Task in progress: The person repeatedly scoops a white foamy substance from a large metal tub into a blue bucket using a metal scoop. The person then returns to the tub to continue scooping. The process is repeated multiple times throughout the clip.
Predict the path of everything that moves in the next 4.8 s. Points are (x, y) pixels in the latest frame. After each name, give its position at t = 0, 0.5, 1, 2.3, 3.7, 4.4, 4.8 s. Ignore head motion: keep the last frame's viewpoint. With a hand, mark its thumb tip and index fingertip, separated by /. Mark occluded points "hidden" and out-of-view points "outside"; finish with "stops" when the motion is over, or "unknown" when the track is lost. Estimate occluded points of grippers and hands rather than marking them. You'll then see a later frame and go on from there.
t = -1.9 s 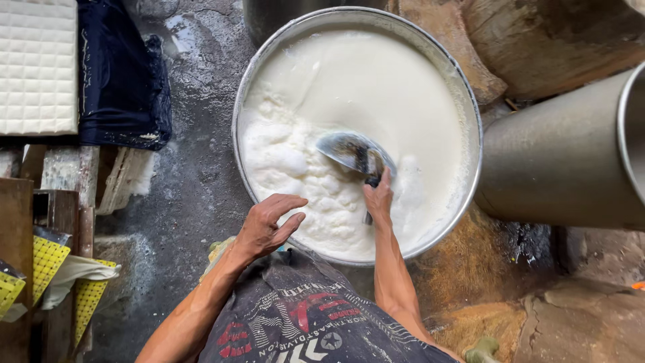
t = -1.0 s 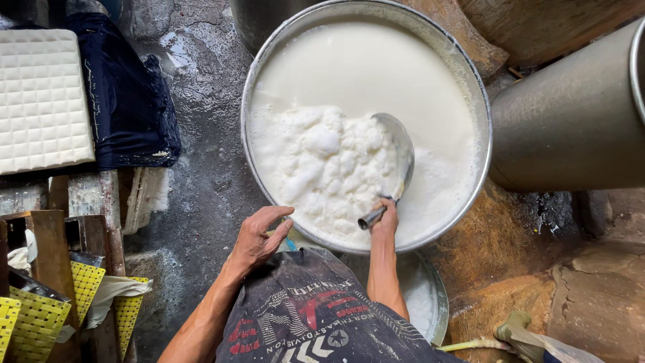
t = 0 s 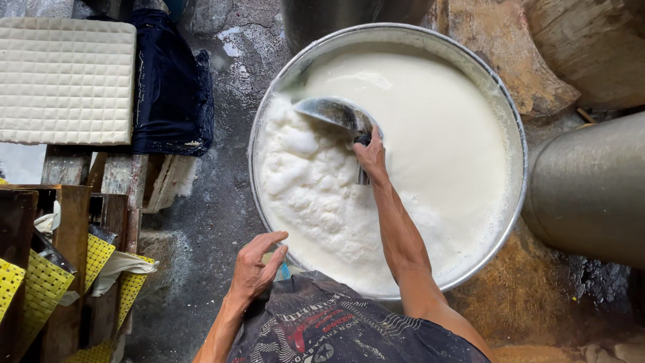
metal scoop: (341, 118) (389, 169) (438, 240) (354, 96) (425, 225) (387, 101) (345, 116)
left hand: (284, 248)/(283, 235) (296, 248)/(299, 234) (289, 255)/(295, 242) (289, 251)/(289, 237) (293, 265)/(301, 253) (292, 258)/(294, 245) (300, 258)/(301, 245)
right hand: (357, 144)/(368, 126) (398, 200)/(421, 178) (418, 276)/(433, 267) (362, 135)/(371, 122) (399, 260)/(396, 263) (380, 142)/(380, 141) (367, 139)/(374, 117)

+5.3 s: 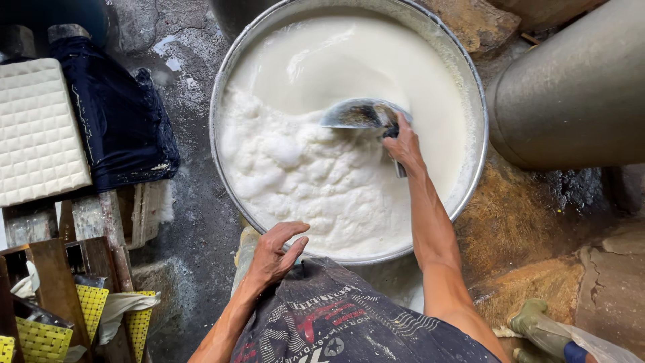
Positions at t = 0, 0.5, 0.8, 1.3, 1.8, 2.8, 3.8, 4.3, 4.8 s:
metal scoop: (367, 117) (418, 159) (419, 180) (399, 124) (351, 55) (380, 114) (376, 148) (316, 132) (312, 189)
left hand: (305, 239)/(306, 226) (297, 227)/(305, 217) (280, 209)/(290, 201) (260, 193)/(271, 187) (267, 196)/(274, 187) (308, 240)/(313, 228) (245, 253)/(254, 240) (219, 259)/(226, 244) (220, 270)/(228, 255)
right hand: (386, 140)/(396, 111) (423, 192)/(447, 175) (405, 212)/(431, 207) (379, 160)/(391, 158) (348, 94)/(359, 84) (396, 138)/(414, 106) (362, 176)/(389, 172) (320, 169)/(336, 152) (331, 223)/(347, 192)

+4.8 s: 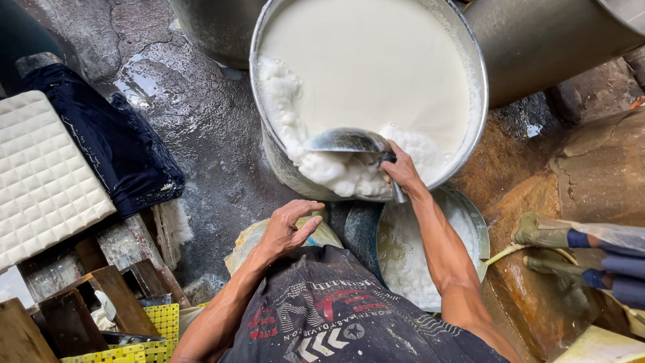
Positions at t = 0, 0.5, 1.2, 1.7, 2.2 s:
metal scoop: (355, 144) (396, 178) (470, 139) (371, 12) (324, 71)
left hand: (320, 219)/(320, 206) (331, 231)/(335, 219) (347, 214)/(352, 203) (346, 205)/(342, 194) (353, 197)/(349, 187)
right hand: (383, 167)/(387, 139) (426, 196)/(427, 168) (515, 172)/(531, 130) (386, 44)/(388, 33) (354, 80)/(344, 54)

